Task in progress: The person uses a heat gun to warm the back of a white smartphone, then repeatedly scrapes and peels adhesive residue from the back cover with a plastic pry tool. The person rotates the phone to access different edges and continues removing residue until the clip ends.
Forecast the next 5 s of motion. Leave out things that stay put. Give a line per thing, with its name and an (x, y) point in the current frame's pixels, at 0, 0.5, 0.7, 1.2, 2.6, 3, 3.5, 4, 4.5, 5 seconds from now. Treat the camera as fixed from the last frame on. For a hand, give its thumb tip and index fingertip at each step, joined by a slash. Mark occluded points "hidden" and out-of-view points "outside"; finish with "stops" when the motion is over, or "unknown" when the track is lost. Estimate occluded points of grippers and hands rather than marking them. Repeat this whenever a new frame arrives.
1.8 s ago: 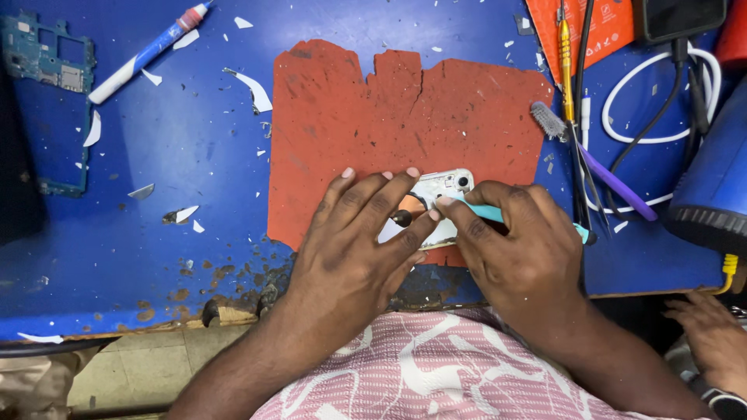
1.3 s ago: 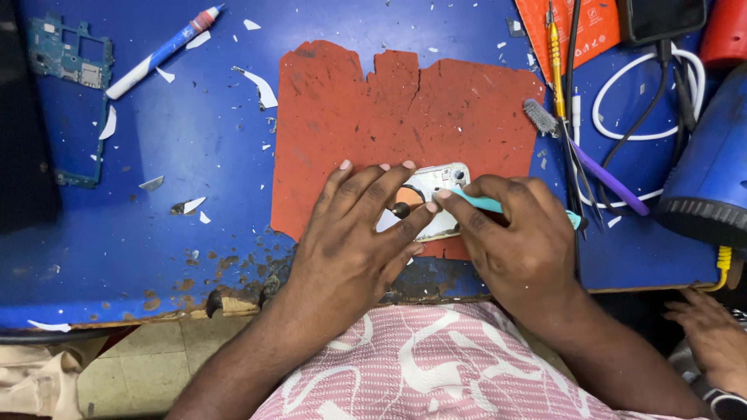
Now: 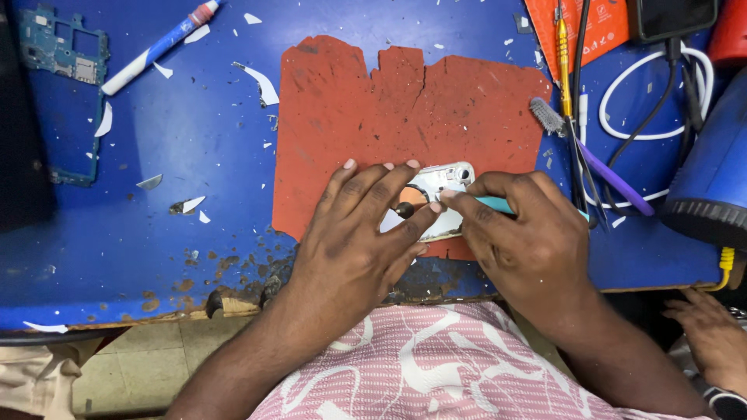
teal pry tool: (510, 207) (511, 205) (512, 203) (505, 193) (506, 205) (503, 212) (522, 194) (521, 189) (518, 195) (510, 201)
left hand: (418, 250)/(438, 205) (422, 258)/(438, 211) (418, 258)/(437, 212) (421, 254)/(441, 207) (420, 254)/(440, 204) (416, 257)/(438, 207) (414, 247)/(429, 210) (405, 251)/(427, 181) (405, 256)/(417, 172) (401, 254)/(409, 175)
right hand: (463, 220)/(452, 193) (466, 219)/(451, 195) (467, 222)/(450, 197) (463, 214)/(442, 185) (461, 219)/(446, 193) (459, 226)/(443, 193) (481, 207)/(463, 188) (478, 219)/(458, 202) (461, 218)/(454, 201) (462, 221)/(444, 203)

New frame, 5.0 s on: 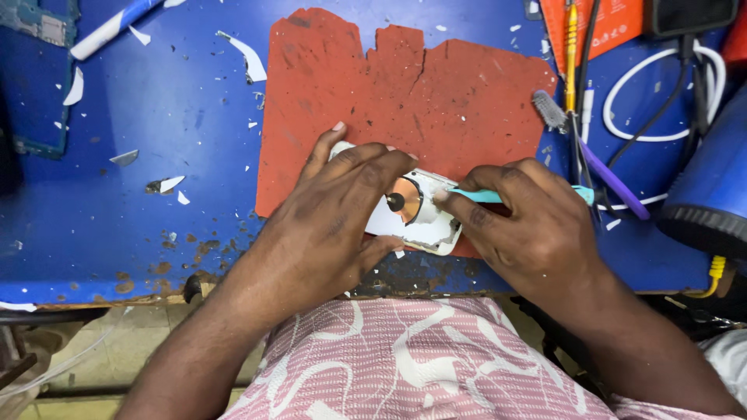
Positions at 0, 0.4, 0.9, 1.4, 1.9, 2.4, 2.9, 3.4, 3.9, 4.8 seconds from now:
left hand: (395, 246)/(407, 164) (399, 238)/(407, 137) (402, 245)/(407, 150) (404, 245)/(410, 147) (403, 241)/(407, 136) (402, 247)/(410, 147) (408, 246)/(407, 134) (403, 247)/(406, 140) (406, 248)/(408, 139) (408, 238)/(405, 133)
right hand: (458, 215)/(441, 195) (466, 201)/(450, 183) (457, 222)/(445, 195) (457, 219)/(437, 189) (459, 216)/(446, 192) (458, 224)/(442, 192) (460, 214)/(448, 189) (466, 205)/(455, 181) (460, 218)/(448, 196) (458, 208)/(443, 183)

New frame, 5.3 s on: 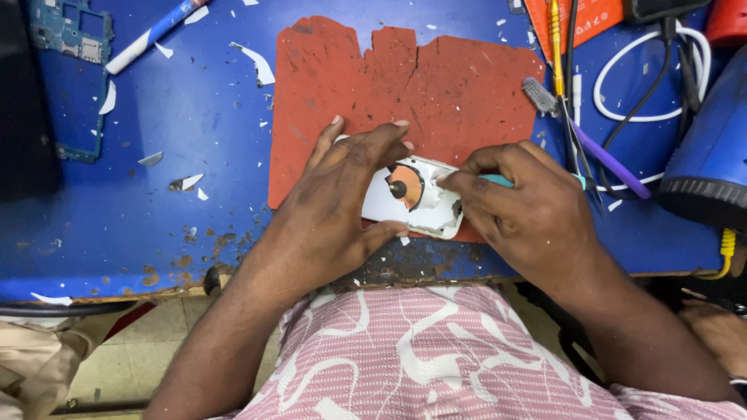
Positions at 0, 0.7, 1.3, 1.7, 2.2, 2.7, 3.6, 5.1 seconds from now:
teal pry tool: (508, 181) (503, 193) (505, 188) (506, 192) (512, 190) (505, 196) (508, 181) (508, 192)
left hand: (411, 235)/(398, 122) (407, 239)/(404, 140) (410, 235)/(398, 118) (412, 237)/(402, 127) (416, 241)/(399, 117) (411, 240)/(402, 123) (415, 238)/(393, 108) (412, 249)/(390, 117)
right hand: (462, 199)/(447, 180) (462, 221)/(444, 185) (458, 202)/(445, 177) (457, 208)/(445, 181) (464, 204)/(452, 179) (453, 208)/(450, 184) (457, 193)/(450, 174) (457, 211)/(447, 191)

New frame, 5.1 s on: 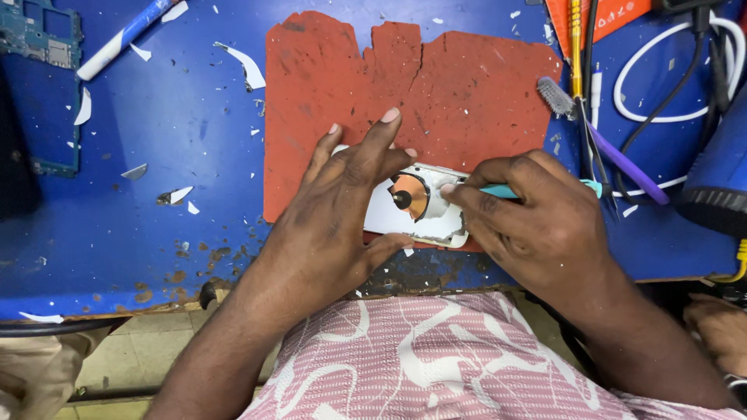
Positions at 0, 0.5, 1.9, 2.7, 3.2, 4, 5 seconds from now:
white smartphone with broken back: (402, 198) (402, 201) (402, 194) (400, 193) (402, 193) (390, 186) (406, 200)
left hand: (414, 250)/(390, 114) (421, 251)/(393, 118) (407, 242)/(416, 164) (411, 247)/(415, 193) (418, 235)/(418, 168) (345, 107)/(364, 78) (415, 246)/(396, 147)
right hand: (462, 209)/(451, 189) (457, 212)/(446, 190) (464, 199)/(445, 177) (462, 198)/(452, 166) (463, 198)/(454, 170) (473, 193)/(464, 175) (462, 212)/(444, 179)

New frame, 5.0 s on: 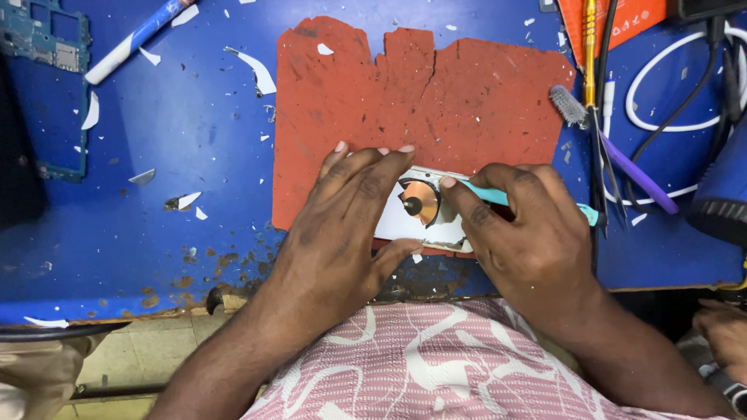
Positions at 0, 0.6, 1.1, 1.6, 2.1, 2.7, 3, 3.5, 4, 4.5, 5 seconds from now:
white smartphone with broken back: (412, 204) (414, 200) (405, 195) (401, 197) (440, 164) (457, 169) stops
teal pry tool: (514, 199) (579, 174) (573, 202) (562, 201) (545, 172) (535, 118) (530, 117) (532, 122) (527, 138) (528, 110) (528, 125)
left hand: (421, 250)/(404, 152) (419, 257)/(428, 185) (440, 245)/(442, 157) (368, 243)/(357, 138) (456, 278)/(411, 191) (438, 263)/(421, 193) (437, 261)/(419, 188) (438, 259)/(424, 190) (436, 256)/(415, 175) (440, 261)/(419, 183) (443, 257)/(417, 181)
right hand: (468, 216)/(451, 183) (530, 171)/(518, 145) (538, 187)/(534, 165) (546, 194)/(552, 170) (503, 167)/(506, 142) (436, 120)/(435, 104) (433, 117)/(429, 101) (434, 133)/(433, 119) (429, 152)/(423, 134) (460, 121)/(449, 100) (438, 127)/(440, 115)

